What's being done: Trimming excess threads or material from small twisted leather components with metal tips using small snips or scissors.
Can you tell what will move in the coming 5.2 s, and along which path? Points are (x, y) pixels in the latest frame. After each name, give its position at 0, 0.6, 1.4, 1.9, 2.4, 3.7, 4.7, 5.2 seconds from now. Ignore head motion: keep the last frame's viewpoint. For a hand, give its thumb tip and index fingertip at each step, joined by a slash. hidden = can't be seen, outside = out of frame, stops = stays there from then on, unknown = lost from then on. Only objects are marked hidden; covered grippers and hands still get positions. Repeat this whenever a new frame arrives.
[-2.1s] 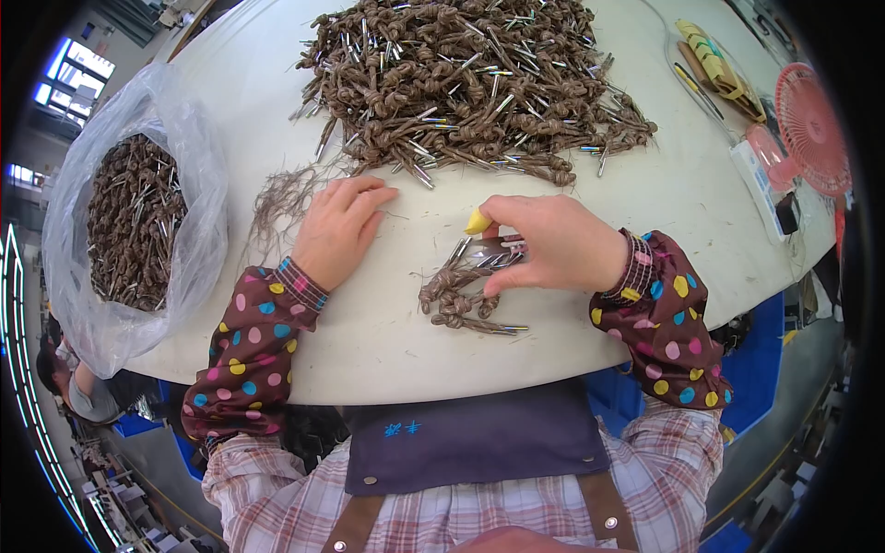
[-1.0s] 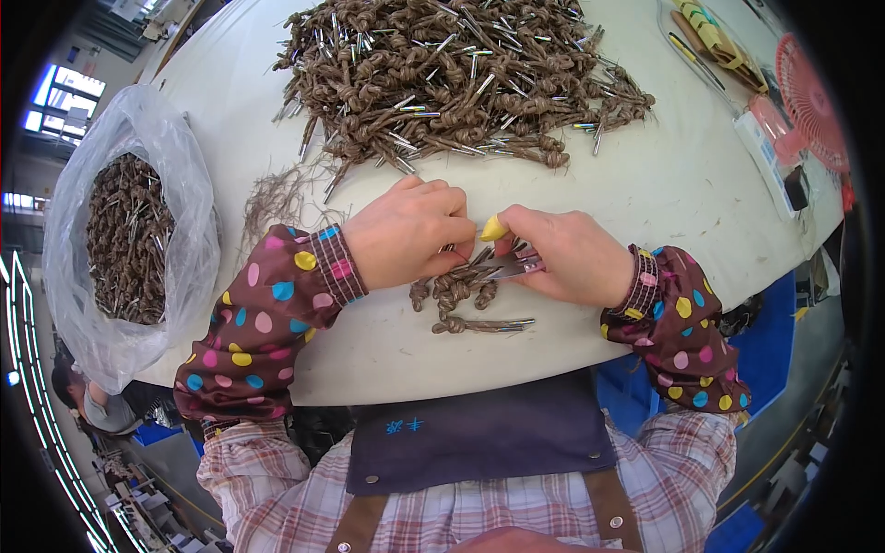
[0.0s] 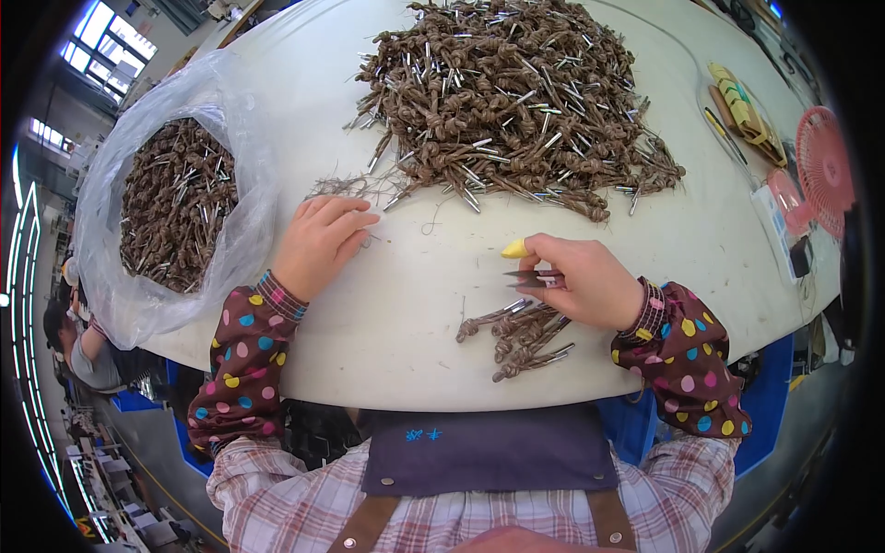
small metal thread snips: (536, 278) (555, 224) (620, 199) (569, 209) (512, 204) (544, 215) stops
knotted brown cord with metal tips: hidden hidden (569, 200) (513, 221) (473, 203) (506, 223) (502, 203) (506, 207)
left hand: (364, 241)/(378, 213) (350, 240)/(359, 210) (477, 239)/(488, 219) (508, 240)/(520, 215) (468, 193)/(467, 183) (466, 206)/(477, 197) (490, 224)/(484, 183) (454, 195)/(452, 184)
right hand: (525, 291)/(525, 267) (537, 237)/(536, 207) (598, 213)/(606, 179) (556, 215)/(558, 184) (485, 217)/(497, 192) (521, 226)/(519, 219) (516, 223)/(516, 210) (516, 222)/(512, 213)

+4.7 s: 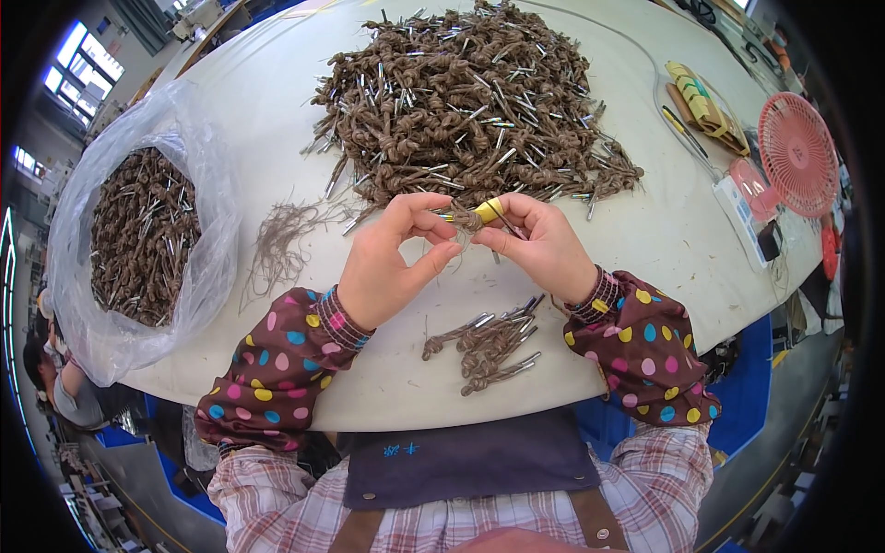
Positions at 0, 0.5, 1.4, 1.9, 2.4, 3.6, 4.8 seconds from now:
small metal thread snips: (507, 224) (506, 225) (493, 230) (469, 231) (491, 233) (483, 242) (481, 259)
knotted brown cord with metal tips: (463, 220) (468, 223) (453, 224) (456, 227) (444, 219) (471, 257) (442, 249)
left hand: (451, 243)/(443, 202) (415, 215)/(412, 204) (432, 228)/(432, 223) (439, 233)/(438, 225) (419, 204)/(428, 206) (433, 236)/(441, 231) (441, 256)/(446, 237)
right hand: (478, 239)/(477, 225) (477, 238)/(474, 229) (471, 242)/(489, 208) (475, 247)/(491, 235) (470, 246)/(480, 217) (469, 251)/(491, 230) (496, 261)/(485, 242)

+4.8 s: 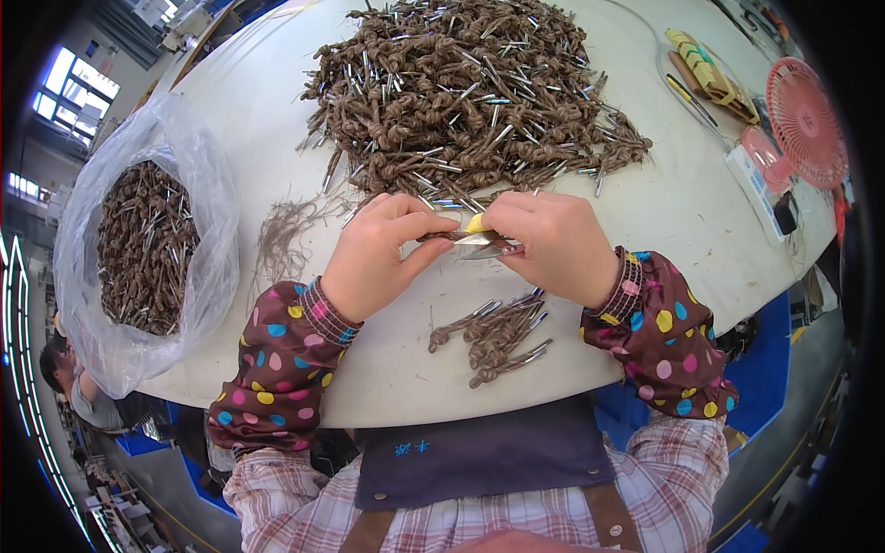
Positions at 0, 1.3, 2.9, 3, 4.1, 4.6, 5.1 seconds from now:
small metal thread snips: (484, 245) (508, 224) (520, 191) (536, 170) (513, 216) (496, 224) (499, 221)
knotted brown cord with metal tips: (445, 236) (464, 239) (463, 214) (463, 219) (470, 227) (461, 241) (461, 254)
left hand: (443, 244)/(447, 224) (442, 248)/(452, 228) (436, 237)/(441, 217) (436, 236)/(442, 221) (427, 226)/(426, 214) (444, 248)/(452, 231) (446, 251)/(451, 254)
right hand: (500, 246)/(487, 227) (486, 239)/(489, 223) (492, 210)/(485, 169) (504, 193)/(498, 158) (478, 225)/(479, 194) (475, 234)/(470, 197) (477, 245)/(458, 189)

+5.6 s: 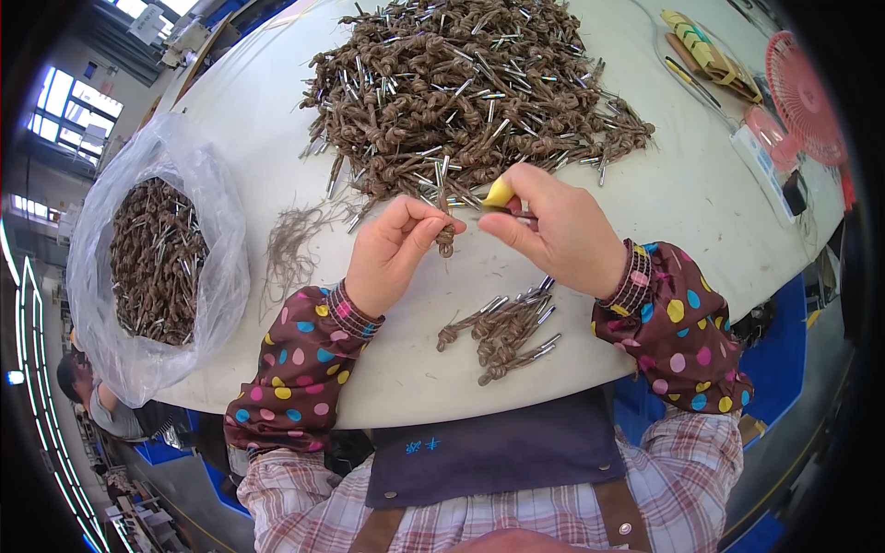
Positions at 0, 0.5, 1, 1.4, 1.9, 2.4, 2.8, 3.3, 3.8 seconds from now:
small metal thread snips: (501, 210) (487, 230) (488, 237) (510, 193) (518, 186) (509, 212) (517, 201) (511, 205) (510, 210)
knotted brown cord with metal tips: (444, 218) (452, 223) (457, 228) (454, 232) (478, 228) (469, 237) (469, 229) stops
left hand: (437, 222)/(444, 223) (444, 224)/(447, 221) (448, 232)/(450, 228) (443, 225)/(447, 227) (420, 203)/(428, 192) (457, 245)/(465, 238) (447, 227)/(452, 224) (454, 241)/(452, 232) (456, 242)/(462, 230)
right hand: (484, 223)/(506, 193) (471, 239)/(500, 226) (470, 247)/(494, 231) (473, 208)/(488, 175) (486, 206)/(485, 184) (480, 228)/(473, 203) (488, 212)/(485, 188) (486, 216)/(483, 193) (483, 221)/(481, 197)

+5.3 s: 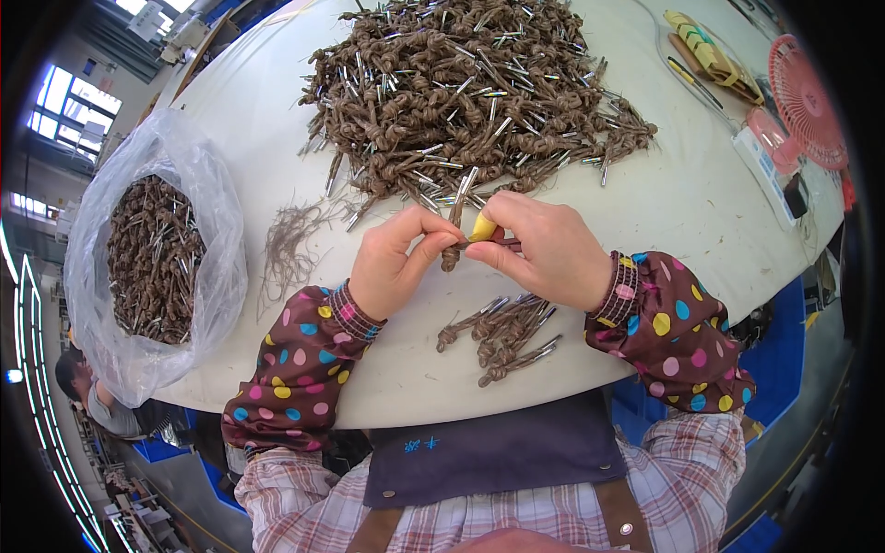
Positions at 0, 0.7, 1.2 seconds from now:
small metal thread snips: (498, 243) (509, 196) (528, 185)
knotted brown cord with metal tips: (455, 225) (467, 245) (476, 221)
left hand: (447, 236)/(449, 231) (452, 245)/(456, 248) (438, 241)/(447, 213)
right hand: (472, 251)/(493, 236) (469, 213)/(475, 195) (485, 208)/(490, 193)

